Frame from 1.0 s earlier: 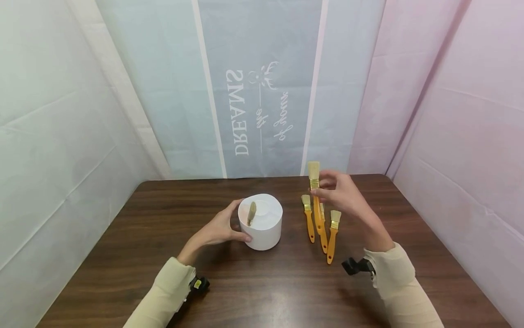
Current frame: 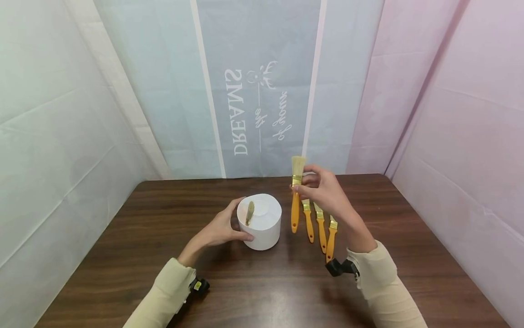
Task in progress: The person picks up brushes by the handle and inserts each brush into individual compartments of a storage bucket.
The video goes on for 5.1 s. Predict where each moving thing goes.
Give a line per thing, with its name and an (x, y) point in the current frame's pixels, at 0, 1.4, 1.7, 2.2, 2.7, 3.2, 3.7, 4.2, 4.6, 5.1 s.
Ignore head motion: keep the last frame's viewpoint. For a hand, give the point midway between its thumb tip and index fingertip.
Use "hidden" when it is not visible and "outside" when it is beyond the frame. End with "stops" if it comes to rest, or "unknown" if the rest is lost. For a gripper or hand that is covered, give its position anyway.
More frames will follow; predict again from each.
paintbrush with orange handle: (296, 194) (287, 188) (287, 187) (286, 187) (285, 188) (284, 190) stops
right hand: (299, 180) (292, 179) (292, 180) (292, 178) (291, 178) stops

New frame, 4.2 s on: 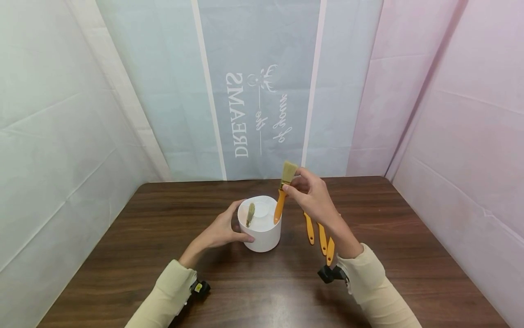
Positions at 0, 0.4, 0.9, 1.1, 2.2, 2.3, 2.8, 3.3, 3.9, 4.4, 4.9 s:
paintbrush with orange handle: (282, 192) (283, 194) (282, 194) (282, 195) (280, 198) (280, 198) (279, 200) (279, 202) (278, 205) stops
right hand: (288, 182) (287, 183) (287, 181) (287, 182) (285, 186) (285, 187) (284, 189) (283, 190) (282, 193) (281, 197) (281, 199)

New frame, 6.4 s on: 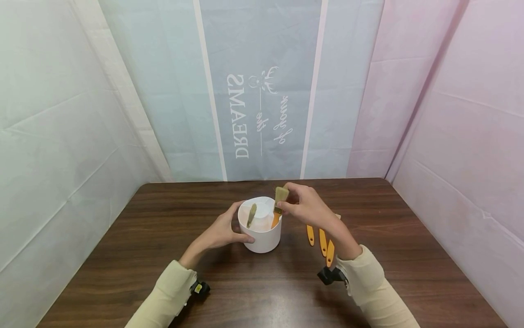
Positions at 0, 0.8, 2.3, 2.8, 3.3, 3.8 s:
paintbrush with orange handle: (278, 212) (276, 216) (274, 216) (268, 218) stops
right hand: (281, 204) (281, 209) (280, 211) (287, 206) (296, 198) (314, 201)

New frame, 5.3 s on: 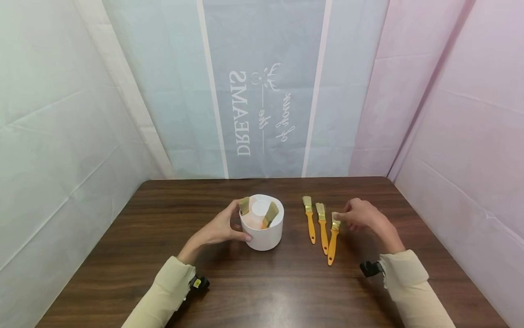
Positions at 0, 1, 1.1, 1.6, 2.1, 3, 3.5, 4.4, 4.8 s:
paintbrush with orange handle: (333, 238) (335, 239) (336, 239) (340, 236) (340, 234) (343, 228) (341, 225) (335, 217) (333, 216)
right hand: (345, 219) (341, 230) (341, 228) (342, 224) (341, 224) (344, 220) (341, 215) (334, 205) (332, 202)

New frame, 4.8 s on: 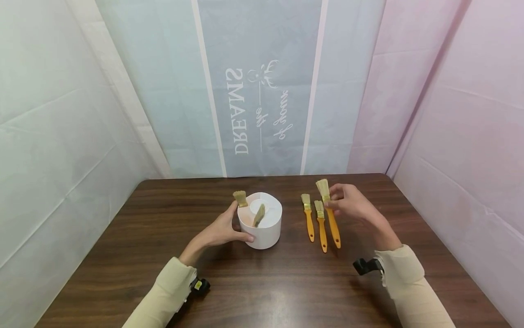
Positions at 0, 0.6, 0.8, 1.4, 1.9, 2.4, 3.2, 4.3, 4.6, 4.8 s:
paintbrush with orange handle: (331, 214) (325, 210) (322, 209) (315, 206) (309, 204) (301, 202) (297, 197) (295, 184) stops
right hand: (330, 200) (326, 196) (322, 194) (316, 192) (312, 188) (306, 187) (302, 185) (303, 172) stops

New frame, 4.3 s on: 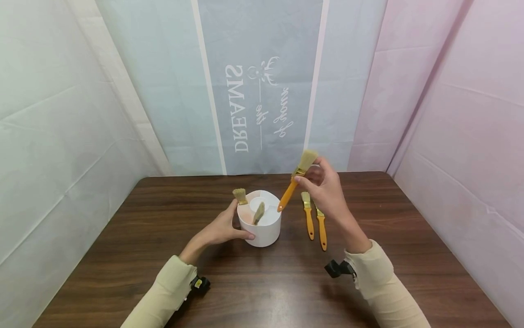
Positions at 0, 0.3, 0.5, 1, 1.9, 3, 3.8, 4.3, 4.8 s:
paintbrush with orange handle: (295, 182) (292, 183) (291, 183) (289, 184) (287, 186) (286, 188) (284, 190) stops
right hand: (303, 171) (300, 173) (299, 173) (294, 176) (293, 177) (293, 180) (291, 181) stops

